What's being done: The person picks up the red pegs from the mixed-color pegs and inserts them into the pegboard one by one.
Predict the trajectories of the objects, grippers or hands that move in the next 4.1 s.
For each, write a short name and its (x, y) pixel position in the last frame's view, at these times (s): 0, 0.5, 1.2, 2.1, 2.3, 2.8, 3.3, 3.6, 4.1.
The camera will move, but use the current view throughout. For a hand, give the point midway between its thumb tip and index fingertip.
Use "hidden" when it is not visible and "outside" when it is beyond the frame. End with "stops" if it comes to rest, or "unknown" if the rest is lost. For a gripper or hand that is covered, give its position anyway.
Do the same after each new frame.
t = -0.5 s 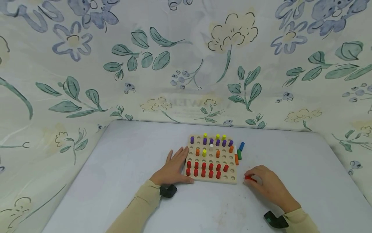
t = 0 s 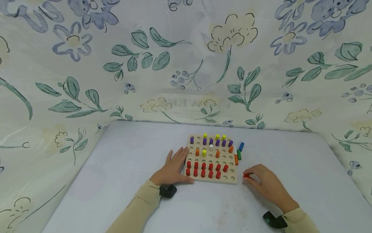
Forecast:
red wooden peg: (247, 176) (244, 174) (239, 172) (233, 172) (231, 173) (228, 173) (227, 174) (227, 175) hidden
right hand: (234, 176) (231, 175) (227, 172) (221, 173) (219, 173) (217, 173) stops

